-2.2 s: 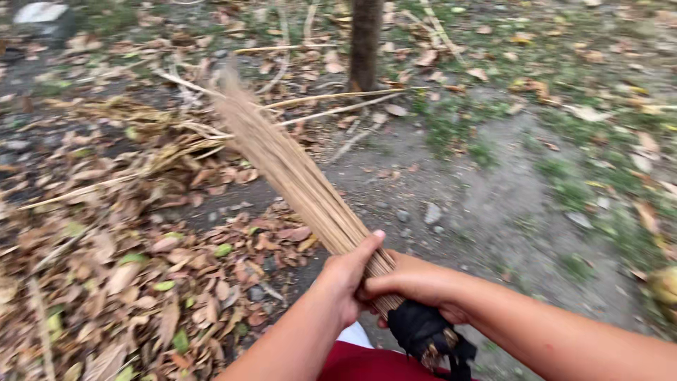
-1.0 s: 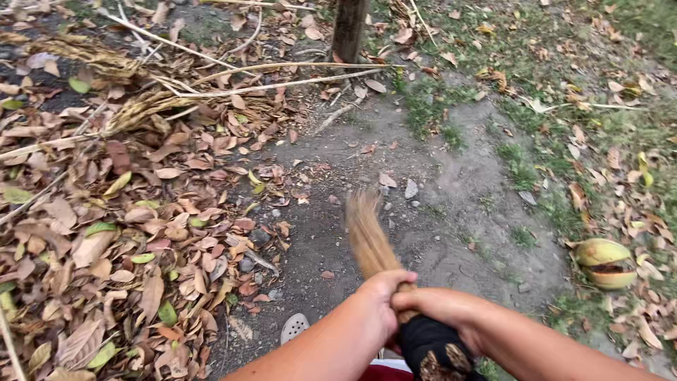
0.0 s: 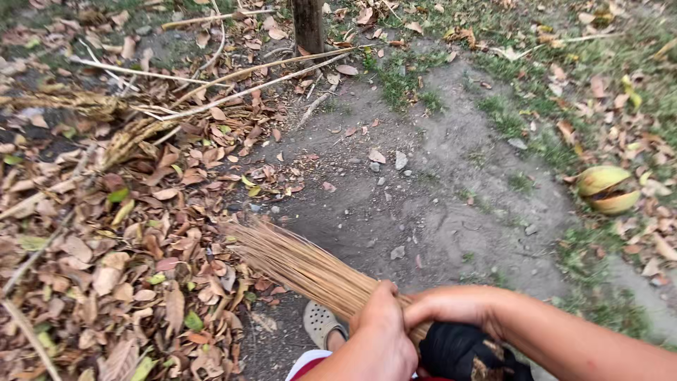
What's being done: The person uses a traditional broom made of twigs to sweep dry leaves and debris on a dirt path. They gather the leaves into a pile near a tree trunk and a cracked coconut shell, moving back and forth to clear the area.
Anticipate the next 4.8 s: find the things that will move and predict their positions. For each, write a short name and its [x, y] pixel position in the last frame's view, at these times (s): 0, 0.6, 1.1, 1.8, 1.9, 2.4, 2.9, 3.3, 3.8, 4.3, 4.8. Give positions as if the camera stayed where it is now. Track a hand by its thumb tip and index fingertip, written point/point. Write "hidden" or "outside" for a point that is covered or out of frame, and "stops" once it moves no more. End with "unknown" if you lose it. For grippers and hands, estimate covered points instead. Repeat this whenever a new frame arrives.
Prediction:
twig broom with black-wrapped handle: [344, 291] [339, 324] [426, 205] [248, 238] [279, 214] [413, 204] [373, 173] [402, 164] [406, 173] [339, 154] [363, 94]
left hand: [391, 288]/[385, 307] [377, 318]/[387, 334] [328, 236]/[336, 247] [289, 222]/[304, 247] [314, 215]/[328, 231] [287, 199]/[282, 211] [278, 194]/[281, 203] [292, 197]/[296, 208] [298, 215]/[303, 224] [276, 215]/[283, 222] [265, 165]/[274, 174]
right hand: [398, 328]/[380, 331] [369, 369]/outside [455, 245]/[447, 252] [320, 284]/[303, 246] [345, 254]/[340, 239] [422, 248]/[432, 240] [410, 221]/[406, 199] [401, 182]/[403, 179] [426, 206]/[428, 198] [405, 178]/[391, 166] [370, 119]/[376, 116]

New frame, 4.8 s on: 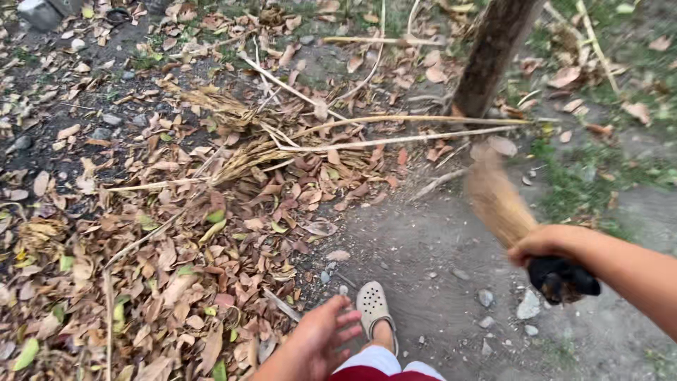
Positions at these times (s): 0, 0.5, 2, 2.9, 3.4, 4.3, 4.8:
twig broom with black-wrapped handle: [513, 222] [455, 227] [605, 243] [612, 204] [511, 234] [431, 205] [367, 222]
pile of dry leaves: [164, 280] [164, 280] [164, 280] [164, 280] [164, 280] [164, 280] [187, 314]
left hand: [340, 302]/[349, 305] [295, 256]/[302, 262] [469, 255]/[466, 262] [472, 249]/[470, 254] [540, 233]/[544, 258] [462, 217]/[469, 223] [376, 213]/[392, 216]
right hand: [510, 262]/[521, 260] [508, 305]/[512, 270] outside [624, 250]/[635, 249] [632, 302]/[571, 264] [500, 256]/[469, 243] [401, 240]/[413, 255]

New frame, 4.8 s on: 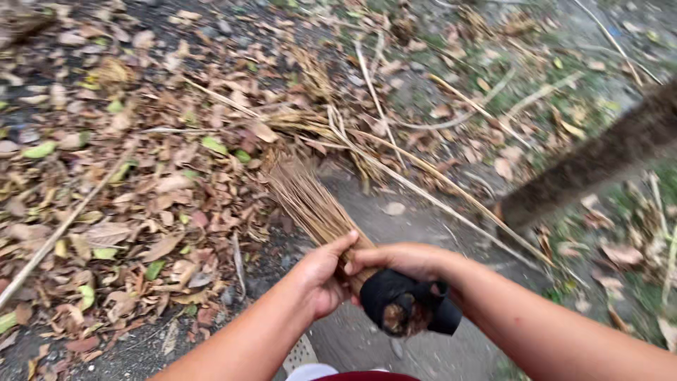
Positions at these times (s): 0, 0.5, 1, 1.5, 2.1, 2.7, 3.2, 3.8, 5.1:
twig broom with black-wrapped handle: [336, 233] [277, 156] [323, 273] [306, 159] [320, 285] [283, 241] [294, 201] [317, 220] [388, 220]
pile of dry leaves: [159, 196] [118, 160] [118, 160] [179, 165] [171, 165] [144, 179] [120, 160] [138, 164] [122, 188]
left hand: [352, 233]/[366, 247] [310, 159]/[307, 181] [340, 237]/[349, 242] [332, 153]/[333, 160] [327, 250]/[348, 257] [306, 249]/[306, 249] [295, 311]/[300, 300] [289, 343]/[288, 331] [316, 315]/[317, 308]
right hand: [348, 267]/[351, 290] [315, 190]/[320, 212] [375, 234]/[386, 250] [328, 175]/[329, 192] [347, 260]/[365, 274] [320, 238]/[335, 263] [325, 218]/[335, 231] [349, 220]/[357, 233] [408, 172]/[421, 190]

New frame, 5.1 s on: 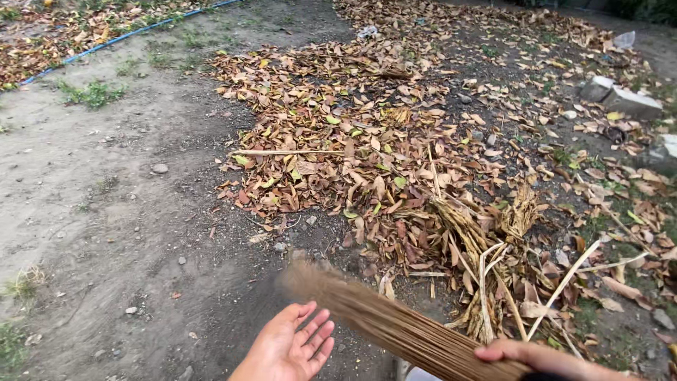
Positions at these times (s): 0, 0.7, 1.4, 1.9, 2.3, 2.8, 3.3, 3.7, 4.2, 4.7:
twig broom with black-wrapped handle: [423, 341] [460, 293] [495, 180] [444, 244] [436, 129] [418, 236] [504, 266] outside [476, 226] [485, 208]
pile of dry leaves: [338, 153] [338, 153] [365, 169] [394, 136] [358, 105] [357, 119] [419, 142] [431, 187] [404, 128] [432, 111]
left hand: [305, 306]/[313, 308] [482, 283]/[505, 329] [522, 205]/[524, 215] [466, 251]/[475, 268] [453, 151]/[456, 162] [443, 242]/[449, 262] [521, 319]/[514, 345] outside [481, 256]/[475, 271] [489, 254]/[479, 264]
right hand: [485, 335]/[483, 369] [510, 323]/[503, 361] [497, 214]/[486, 231] [463, 253]/[456, 271] [431, 154]/[425, 170] [430, 234]/[421, 255] [482, 316]/[477, 312] outside [444, 259]/[474, 259] [459, 246]/[470, 254]

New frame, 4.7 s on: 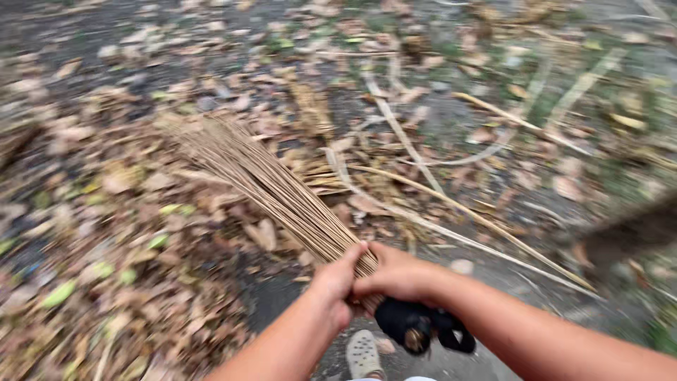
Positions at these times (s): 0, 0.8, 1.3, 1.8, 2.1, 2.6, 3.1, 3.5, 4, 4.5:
twig broom with black-wrapped handle: [307, 222] [462, 315] [296, 189] [417, 254] [384, 279] [338, 259] [506, 370] [355, 348] outside outside
pile of dry leaves: [127, 249] [127, 249] [147, 234] [186, 206] [186, 206] [164, 252] [221, 294] [145, 374] [150, 285] [150, 285]
long pale dried stalk: [460, 238] [460, 238] [421, 180] [448, 202] stops
long curved tan stalk: [476, 217] [476, 217] [351, 142] [332, 130] [332, 130] [395, 160] outside stops
left hand: [363, 244]/[367, 253] [500, 362]/outside [326, 196]/[337, 199] [460, 291]/[473, 304] [420, 292]/[439, 301] [365, 270]/[378, 269] outside [391, 359]/[400, 348] outside outside
right hand: [356, 292]/[355, 262] outside/[478, 364] [326, 240]/[335, 195] [438, 335]/[463, 299] [414, 343]/[423, 314] [360, 323]/[379, 276] outside outside/[398, 376] outside outside

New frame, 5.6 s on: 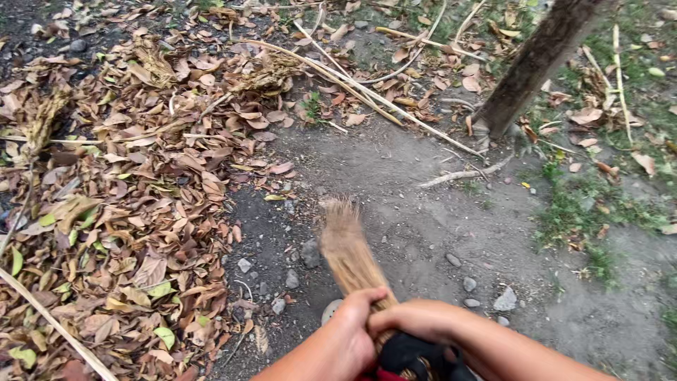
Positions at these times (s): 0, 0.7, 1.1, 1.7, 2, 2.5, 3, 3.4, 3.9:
twig broom with black-wrapped handle: [362, 280] [415, 268] [362, 227] [370, 216] [372, 205] [524, 130] [461, 87] [532, 131] [410, 150]
long pale dried stalk: [402, 112] [402, 112] [402, 112] [402, 112] [402, 112] [402, 112] [402, 112] [402, 112] [388, 114]
long curved tan stalk: [333, 79] [333, 79] [333, 79] [333, 79] [333, 79] [333, 79] [342, 6] [346, 62] [346, 62]
left hand: [389, 288]/[404, 305] [450, 281]/[475, 295] [381, 239]/[400, 252] [396, 233]/[409, 250] [417, 215]/[443, 232] [440, 152]/[441, 161] [444, 174]/[445, 180] [430, 187]/[431, 192] [381, 231]/[381, 237]
right hand: [370, 332]/[378, 346] [454, 329]/[457, 316] [368, 276]/[373, 283] [376, 266]/[376, 281] [427, 243]/[414, 242] [537, 164]/[540, 161] [524, 122]/[493, 98] [565, 156]/[563, 133] [466, 177]/[439, 160]

